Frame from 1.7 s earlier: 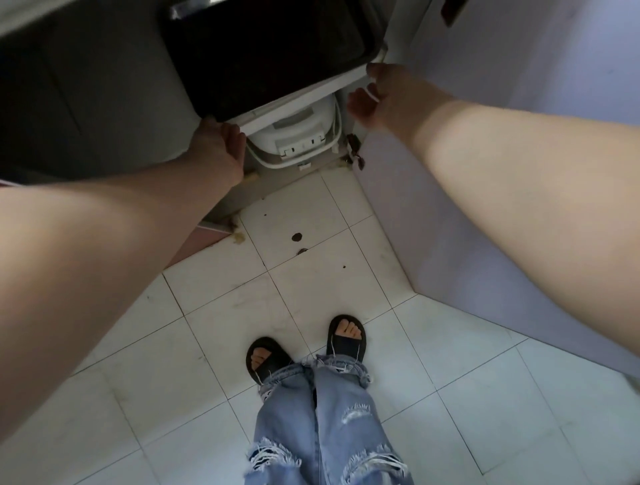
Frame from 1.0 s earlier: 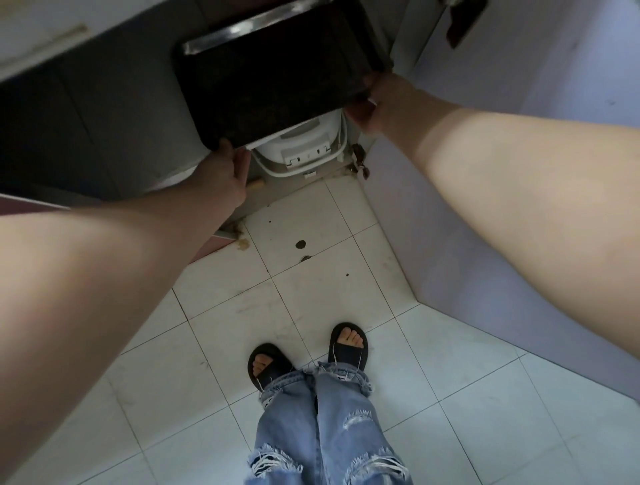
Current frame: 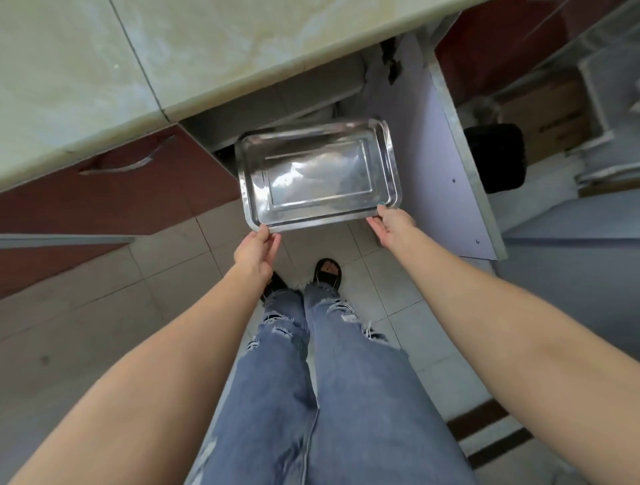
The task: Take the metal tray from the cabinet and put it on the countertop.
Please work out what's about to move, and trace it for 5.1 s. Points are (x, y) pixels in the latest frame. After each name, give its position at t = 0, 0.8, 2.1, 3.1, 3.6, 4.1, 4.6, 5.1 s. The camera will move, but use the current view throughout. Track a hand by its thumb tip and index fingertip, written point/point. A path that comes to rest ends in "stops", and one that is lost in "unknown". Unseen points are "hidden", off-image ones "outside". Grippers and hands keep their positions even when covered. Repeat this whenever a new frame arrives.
rectangular metal tray: (318, 173) (291, 137) outside outside stops
red cabinet door with pale inner side: (425, 160) (425, 160) (425, 160) (425, 160) (425, 160) (425, 160) (425, 160) (426, 177)
left hand: (268, 225)/(269, 226) (213, 211)/(217, 208) outside outside outside (182, 19)/outside (403, 140)/(399, 99) (398, 186)/(396, 153)
right hand: (374, 208)/(377, 207) (371, 200)/(377, 194) outside outside outside (286, 41)/outside (501, 190)/(518, 164) (470, 222)/(484, 213)

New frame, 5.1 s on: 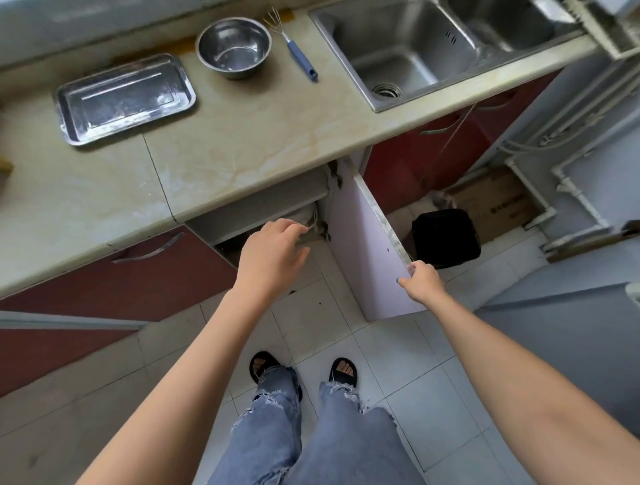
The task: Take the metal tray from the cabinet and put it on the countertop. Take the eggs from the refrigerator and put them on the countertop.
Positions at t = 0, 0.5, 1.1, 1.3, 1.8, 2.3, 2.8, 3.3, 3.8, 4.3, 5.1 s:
red cabinet door with pale inner side: (370, 250) (340, 247) (290, 225) (284, 219) (301, 228) (301, 228) hidden hidden hidden hidden hidden
left hand: (304, 247)/(303, 228) (263, 242)/(262, 226) (187, 238)/(185, 221) (186, 228)/(183, 212) (247, 180)/(248, 161) (476, 69)/(485, 33) outside outside outside outside outside
right hand: (398, 279)/(411, 272) (353, 286)/(356, 284) (236, 257)/(242, 242) (231, 245)/(239, 229) (272, 199)/(273, 177) (502, 99)/(518, 50) outside outside outside outside outside

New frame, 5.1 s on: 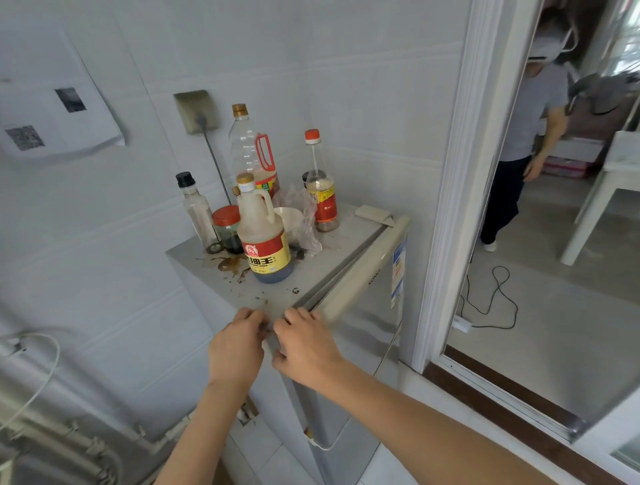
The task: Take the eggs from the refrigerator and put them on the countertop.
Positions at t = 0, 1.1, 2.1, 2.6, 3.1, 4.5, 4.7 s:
gray upper refrigerator door: (355, 330) (430, 292) stops
brown egg: hidden hidden (328, 272) (328, 269) (326, 270) (375, 342) (368, 352)
brown egg: hidden (359, 279) (344, 283) (337, 281) (340, 273) (439, 322) (432, 329)
left hand: (257, 330)/(263, 328) (366, 318)/(357, 305) (339, 277)/(322, 270) (331, 276)/(326, 264) (331, 274)/(326, 264) (388, 349)/(372, 323) (382, 361)/(367, 333)
right hand: (279, 354)/(282, 339) (383, 313)/(382, 300) (352, 286)/(349, 272) (341, 287)/(339, 277) (341, 284)/(342, 274) (427, 329)/(429, 309) (424, 338)/(422, 312)

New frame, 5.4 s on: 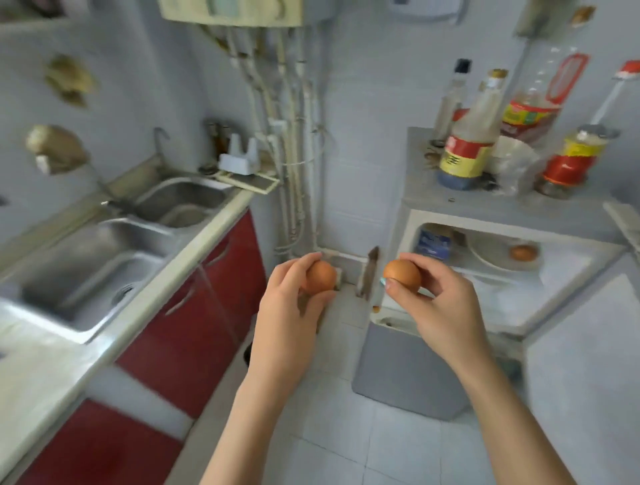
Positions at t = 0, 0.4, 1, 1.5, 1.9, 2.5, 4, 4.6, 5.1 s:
brown egg: (318, 277) (33, 409) hidden hidden hidden hidden hidden hidden hidden
brown egg: (402, 276) (126, 378) hidden hidden hidden hidden outside outside hidden
left hand: (331, 293)/(324, 255) (80, 413)/(41, 369) unknown
right hand: (385, 287)/(397, 259) (141, 371)/(159, 320) unknown

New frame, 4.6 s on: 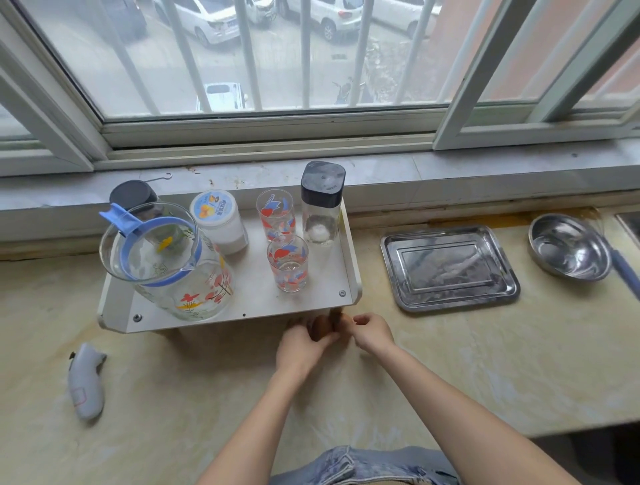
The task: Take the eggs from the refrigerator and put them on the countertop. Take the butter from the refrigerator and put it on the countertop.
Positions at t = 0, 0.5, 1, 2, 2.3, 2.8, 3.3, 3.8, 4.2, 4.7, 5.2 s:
left hand: (341, 333)/(320, 328) (336, 354)/(320, 338) (471, 411)/(478, 372) unknown
right hand: (338, 317)/(352, 323) (360, 346)/(376, 334) (492, 423)/(510, 393) unknown

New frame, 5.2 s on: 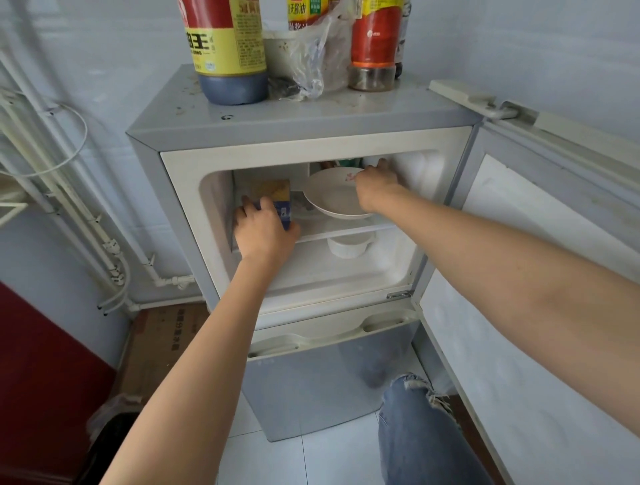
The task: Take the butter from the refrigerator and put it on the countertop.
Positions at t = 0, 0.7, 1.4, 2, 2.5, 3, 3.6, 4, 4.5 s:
gray upper refrigerator door: (545, 290) (545, 290) (545, 290) (566, 350) (579, 361) (543, 387) (356, 311) (326, 219) (241, 201)
brown egg: hidden (353, 200) (429, 218) outside outside outside outside (3, 105) outside
blue and yellow butter box: (272, 203) (282, 216) (171, 194) (518, 95) outside (435, 163) outside outside outside
left hand: (291, 223)/(265, 209) (301, 244)/(278, 215) (172, 277)/(153, 178) unknown
right hand: (369, 189)/(366, 179) (356, 209)/(352, 185) (408, 254)/(410, 167) outside outside outside (0, 252)/outside (17, 136)/(3, 91) outside

